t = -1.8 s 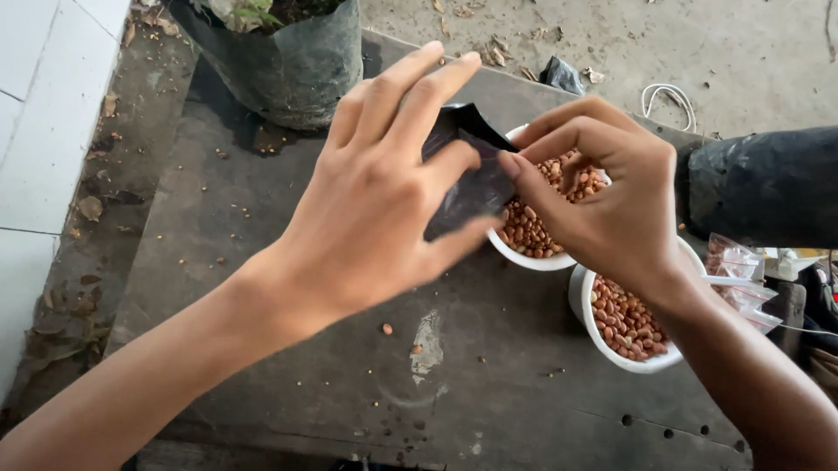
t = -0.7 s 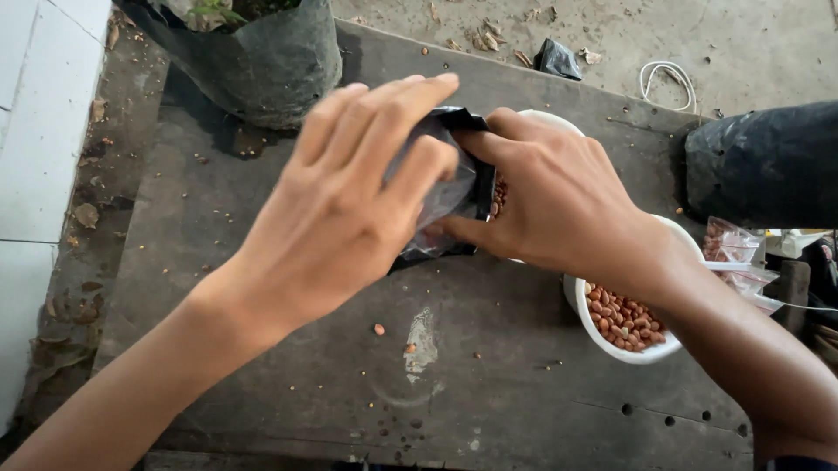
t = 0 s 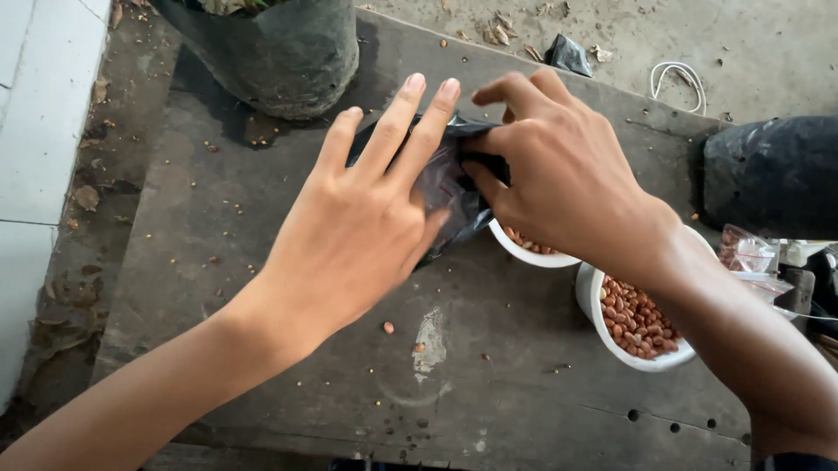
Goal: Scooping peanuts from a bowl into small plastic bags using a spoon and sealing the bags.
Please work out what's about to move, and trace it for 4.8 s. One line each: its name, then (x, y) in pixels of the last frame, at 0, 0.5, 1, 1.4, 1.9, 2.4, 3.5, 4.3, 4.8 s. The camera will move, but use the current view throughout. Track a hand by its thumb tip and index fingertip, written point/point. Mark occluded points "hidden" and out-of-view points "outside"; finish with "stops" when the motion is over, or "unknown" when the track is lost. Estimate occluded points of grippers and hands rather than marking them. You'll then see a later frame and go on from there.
black plastic bag: (445, 190) (436, 186) (442, 175) (431, 179) (430, 170) (420, 170) (417, 194) (360, 179) (360, 179)
larger clear zip bag: hidden hidden (503, 98) hidden hidden hidden (444, 162) (659, 267) (655, 271)
left hand: (449, 217)/(393, 197) (406, 147)/(406, 147) (424, 178)/(402, 137) (383, 178)/(423, 81) (393, 174)/(391, 197) (368, 201)/(377, 212) (357, 225)/(355, 243) (643, 310)/(673, 208) (675, 279)/(672, 247)
right hand: (465, 169)/(466, 153) (452, 156)/(448, 156) (531, 101)/(536, 111) (441, 212)/(451, 199) (454, 145)/(483, 164) (461, 169)/(460, 171) (452, 150)/(452, 146) (681, 250)/(655, 251) (716, 287)/(712, 242)

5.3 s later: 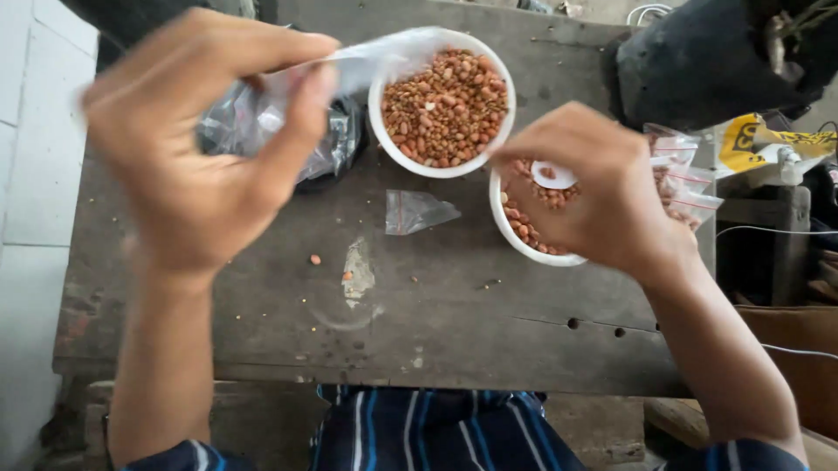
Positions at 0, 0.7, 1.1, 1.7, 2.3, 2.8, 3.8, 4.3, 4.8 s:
black plastic bag: (268, 128) (272, 112) (271, 115) (261, 109) stops
larger clear zip bag: (360, 63) (237, 94) hidden hidden hidden hidden hidden hidden hidden
small clear zip bag: (416, 212) (392, 204) (396, 134) (531, 156) (573, 210) (565, 230) (611, 184) (555, 211) (550, 234)
left hand: (324, 54)/(328, 54) (271, 147)/(249, 164) (222, 175)/(237, 173) (520, 224)/(483, 160) (553, 246)/(555, 190) (531, 238)/(538, 196) (521, 184)/(522, 154) (569, 250)/(551, 157) (575, 237)/(564, 186)
right hand: (495, 171)/(492, 160) (421, 225)/(418, 222) (398, 137)/(386, 130) (527, 184)/(550, 164) (588, 184)/(584, 185) (580, 198)/(583, 199) (640, 168)/(621, 173) (563, 191)/(565, 186) (550, 208)/(549, 203)

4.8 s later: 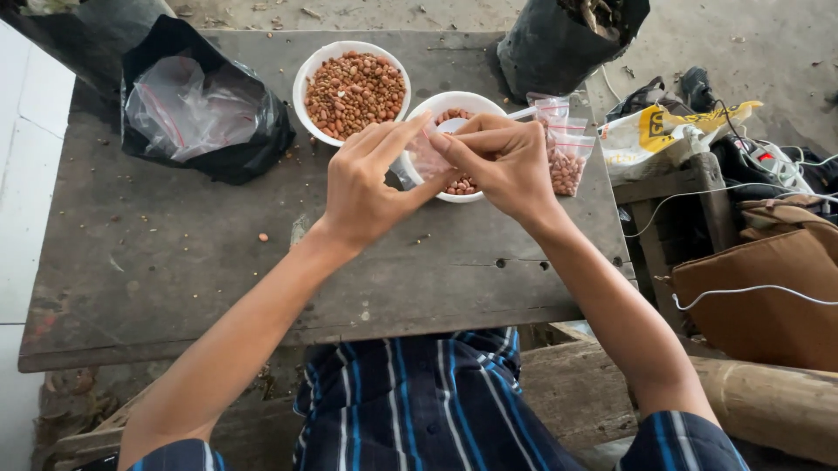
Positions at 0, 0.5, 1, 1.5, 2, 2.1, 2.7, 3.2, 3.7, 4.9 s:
small clear zip bag: (426, 149) (426, 154) (433, 153) (435, 151) (437, 157) (430, 157) (436, 156) (414, 148) (426, 157) (424, 166)
white plastic spoon: (474, 123) (474, 123) hidden hidden hidden hidden hidden (483, 129) (483, 120) (500, 116)
left hand: (459, 163)/(432, 116) (456, 164)/(432, 122) (456, 171)/(442, 127) (443, 146)/(432, 129) (445, 162)/(444, 142) (456, 185)/(436, 110) (454, 167)/(448, 134) (442, 154)/(428, 126) (450, 170)/(437, 134) (453, 172)/(433, 146)
right hand: (433, 141)/(432, 138) (438, 140)/(441, 154) (464, 145)/(458, 154) (465, 138)/(456, 150) (457, 157)/(452, 152) (451, 156)/(452, 152) (449, 152)/(447, 140) (497, 132)/(518, 128) (498, 90)/(494, 101) (536, 61)/(518, 98)

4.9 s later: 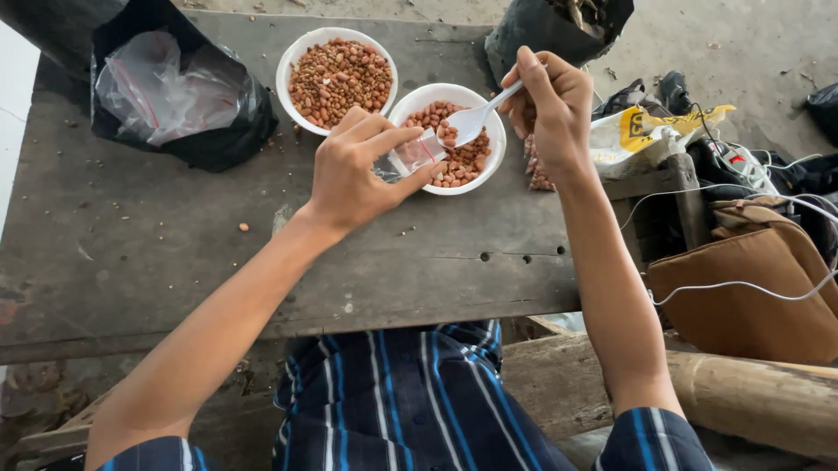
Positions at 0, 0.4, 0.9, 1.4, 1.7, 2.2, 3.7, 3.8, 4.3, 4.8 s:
small clear zip bag: (411, 156) (406, 155) (408, 146) (382, 111) (404, 144) (411, 153) (402, 151) (407, 155) (411, 156) (405, 160)
white plastic spoon: (488, 107) (462, 133) (515, 112) (481, 125) (496, 112) (494, 110) (472, 122) (476, 119) (494, 108) (462, 134)
left hand: (441, 162)/(421, 135) (437, 161)/(420, 135) (437, 155)/(419, 129) (399, 123)/(392, 99) (437, 157)/(410, 124) (444, 165)/(419, 135) (431, 164)/(416, 132) (438, 171)/(421, 136) stops
right hand: (525, 53)/(507, 89) (484, 99)/(473, 123) (563, 46)/(537, 85) (507, 62)/(491, 104) (541, 48)/(516, 86) (548, 46)/(517, 88) (506, 71)/(490, 105) (513, 65)/(493, 98) (543, 51)/(516, 86) (506, 93)/(489, 123)

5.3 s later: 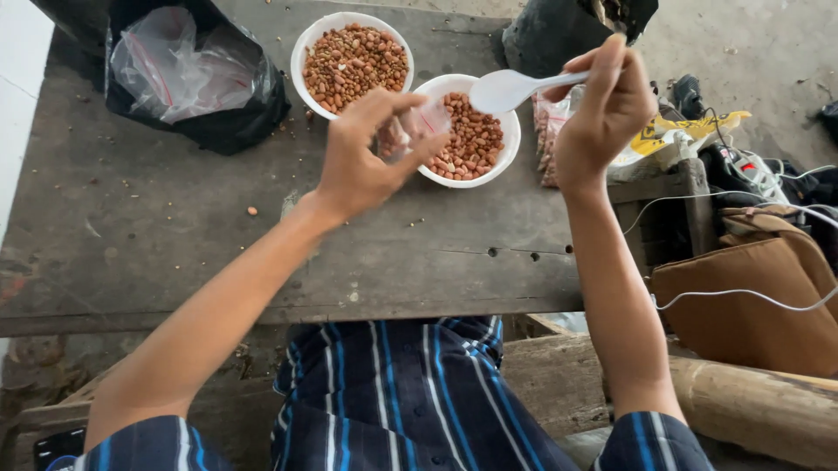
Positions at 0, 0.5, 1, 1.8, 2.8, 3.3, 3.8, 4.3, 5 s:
small clear zip bag: (414, 128) (388, 92) (424, 149) (418, 143) (418, 142) (410, 143) (378, 92) (399, 108) (424, 136)
white plastic spoon: (526, 86) (487, 110) (496, 99) (521, 91) (506, 100) (479, 120) (527, 97) (492, 111) (511, 97)
left hand: (443, 143)/(428, 110) (382, 82)/(416, 71) (452, 163)/(437, 127) (448, 153)/(426, 122) (448, 152)/(426, 118) (448, 154)/(426, 118) (355, 55)/(410, 65) (394, 92)/(428, 102) (453, 147)/(435, 111)
right hand: (614, 49)/(567, 73) (522, 63)/(505, 92) (545, 47)/(519, 82) (589, 55)/(556, 76) (560, 45)/(532, 83) (534, 100)/(514, 114) (568, 44)/(549, 77) (522, 60)/(508, 93) (565, 38)/(537, 80)

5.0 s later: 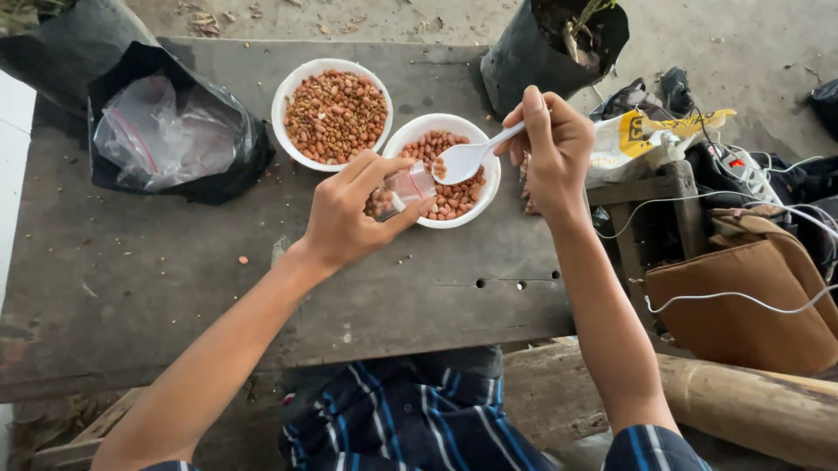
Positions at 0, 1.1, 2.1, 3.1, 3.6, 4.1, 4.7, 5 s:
small clear zip bag: (401, 191) (392, 188) (393, 174) (408, 179) (405, 170) (404, 181) (405, 184) (411, 191)
white plastic spoon: (483, 148) (450, 173) (497, 142) (483, 140) (471, 151) (484, 142) stops
left hand: (430, 199)/(410, 167) (426, 189)/(410, 160) (418, 185)/(397, 153) (436, 193)/(420, 156) (425, 181)/(410, 150) (434, 189)/(411, 163) (436, 188)/(411, 164) (441, 195)/(419, 172)
right hand: (531, 94)/(508, 130) (483, 175)/(470, 172) (573, 105)/(525, 130) (503, 102)/(489, 127) (484, 114)/(475, 139) (507, 105)/(492, 131) (513, 97)/(493, 127) (520, 99)/(494, 129)

